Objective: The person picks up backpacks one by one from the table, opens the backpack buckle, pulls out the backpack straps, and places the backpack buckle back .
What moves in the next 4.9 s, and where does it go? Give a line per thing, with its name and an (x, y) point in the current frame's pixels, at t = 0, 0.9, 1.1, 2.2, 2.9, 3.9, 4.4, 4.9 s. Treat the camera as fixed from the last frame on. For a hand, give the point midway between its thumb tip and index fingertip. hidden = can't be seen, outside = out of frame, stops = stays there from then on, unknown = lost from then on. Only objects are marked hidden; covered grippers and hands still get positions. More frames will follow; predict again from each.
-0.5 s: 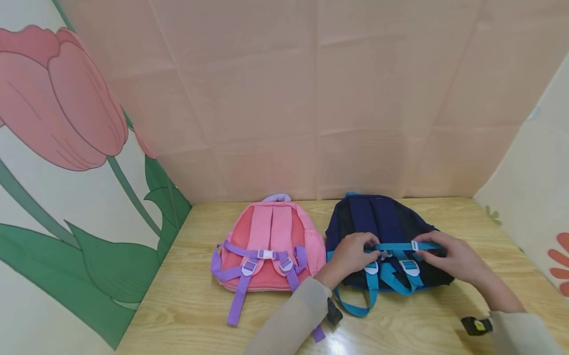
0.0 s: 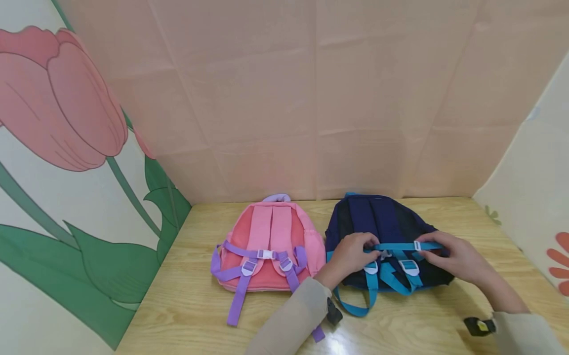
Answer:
left hand: (391, 250) (391, 249) (391, 249) (394, 252) (394, 251) (315, 228) (284, 229) (268, 236)
right hand: (430, 250) (438, 251) (439, 251) (442, 257) (441, 256) (456, 230) (427, 223) (385, 217)

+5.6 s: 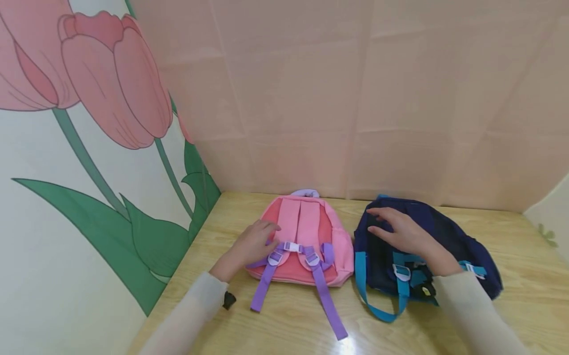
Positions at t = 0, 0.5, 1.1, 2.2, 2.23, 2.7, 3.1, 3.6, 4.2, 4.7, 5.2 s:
left hand: (291, 236) (292, 240) (296, 245) (300, 248) (300, 248) (299, 247) (298, 246) (298, 244) (297, 243) (295, 242) (294, 240)
right hand: (380, 221) (362, 224) (344, 226) (316, 240) (316, 240) (308, 244) (305, 249) stops

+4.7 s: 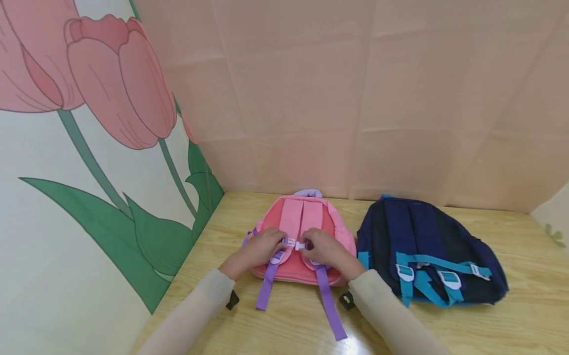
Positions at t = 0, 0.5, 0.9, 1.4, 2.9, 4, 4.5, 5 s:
right hand: (311, 250) (309, 248) (302, 243) (302, 243) (295, 240) stops

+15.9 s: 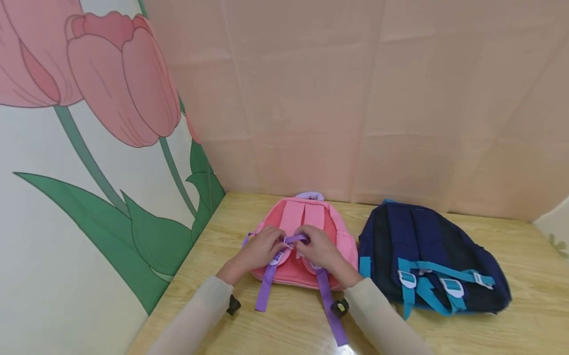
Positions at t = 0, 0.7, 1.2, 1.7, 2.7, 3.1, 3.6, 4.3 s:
right hand: (304, 240) (307, 239) (306, 246) (298, 246) (301, 244) (305, 245) (310, 245) (315, 245)

